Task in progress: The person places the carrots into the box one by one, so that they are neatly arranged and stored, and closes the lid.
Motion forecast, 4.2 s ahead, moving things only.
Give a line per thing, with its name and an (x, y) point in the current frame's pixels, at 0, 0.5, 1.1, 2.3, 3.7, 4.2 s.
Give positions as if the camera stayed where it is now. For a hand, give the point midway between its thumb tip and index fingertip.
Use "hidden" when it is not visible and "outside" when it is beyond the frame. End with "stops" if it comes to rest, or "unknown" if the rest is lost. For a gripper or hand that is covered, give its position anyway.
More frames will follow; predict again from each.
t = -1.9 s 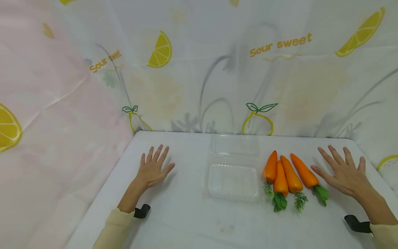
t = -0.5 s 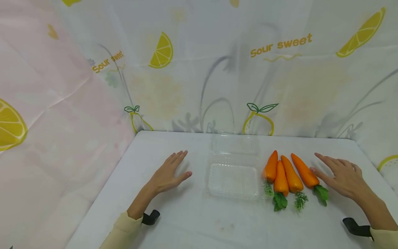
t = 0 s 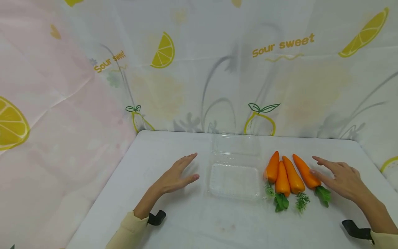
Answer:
orange carrot with broad green leaves: (308, 175) (308, 175) (308, 175) (307, 175) (325, 173) (326, 175)
left hand: (194, 166) (198, 168) (202, 171) (204, 172) unknown
right hand: (310, 166) (307, 169) (304, 172) (305, 174) (325, 172) (329, 173)

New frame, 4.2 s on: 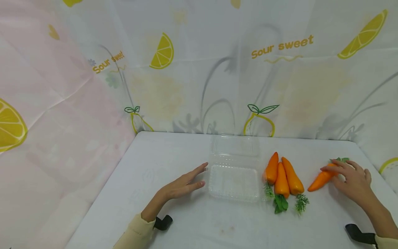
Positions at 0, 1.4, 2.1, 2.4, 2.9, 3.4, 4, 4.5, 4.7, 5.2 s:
orange carrot with broad green leaves: (325, 176) (322, 178) (318, 176) (310, 173) (292, 170) (272, 168) (253, 170) (240, 174) (238, 179) (234, 187)
right hand: (328, 174) (320, 173) (315, 172) (307, 170) (289, 166) (268, 165) (248, 168) (235, 173) (231, 177) (228, 188)

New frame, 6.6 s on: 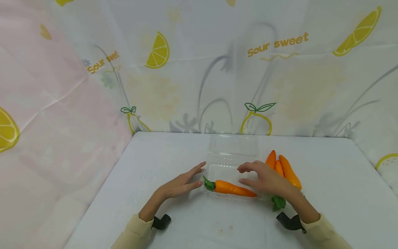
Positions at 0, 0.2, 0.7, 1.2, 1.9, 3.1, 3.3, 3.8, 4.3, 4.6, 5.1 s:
orange carrot with feathery green leaves: (290, 174) (290, 174) (290, 174) (290, 174) (291, 176) (303, 172) (305, 170) (309, 169) (311, 170) (312, 170) (309, 169)
right hand: (236, 178) (243, 173) (266, 168) (279, 168) (287, 177) (305, 172) (308, 170) (311, 169) (314, 170) stops

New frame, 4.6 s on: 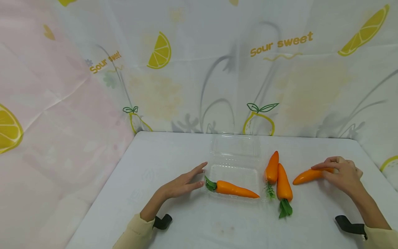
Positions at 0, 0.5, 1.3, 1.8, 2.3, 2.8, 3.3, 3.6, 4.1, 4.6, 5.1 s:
orange carrot with feathery green leaves: (316, 174) (314, 172) (315, 172) (314, 172) (313, 172) (310, 173) (302, 170) (296, 168) (284, 168) (266, 167) (255, 167)
right hand: (319, 171) (319, 173) (315, 170) (319, 165) (316, 166) (312, 166) (301, 162) (295, 160) (281, 159) (262, 160) (249, 161)

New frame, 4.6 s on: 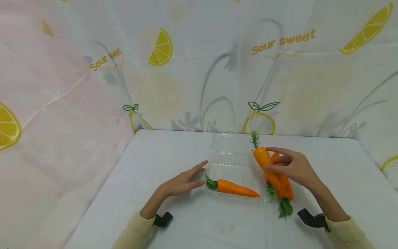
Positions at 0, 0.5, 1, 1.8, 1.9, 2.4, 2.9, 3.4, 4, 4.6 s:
orange carrot with feathery green leaves: (267, 166) (256, 166) (245, 166) (237, 175) (237, 175) (234, 178) stops
right hand: (263, 159) (250, 160) (240, 161) (229, 173) (229, 173) (228, 177) (227, 178) (229, 176) (241, 167) (257, 167)

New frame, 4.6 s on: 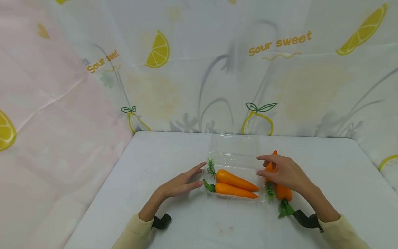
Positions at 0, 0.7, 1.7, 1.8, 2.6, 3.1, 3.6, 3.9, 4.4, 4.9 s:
orange carrot with broad green leaves: (284, 192) (284, 192) (284, 186) (285, 186) (298, 184) (303, 182) (308, 181) stops
right hand: (255, 168) (269, 174) (279, 183) (280, 183) (293, 182) (299, 179) (303, 177) (304, 177) (304, 179) (312, 181)

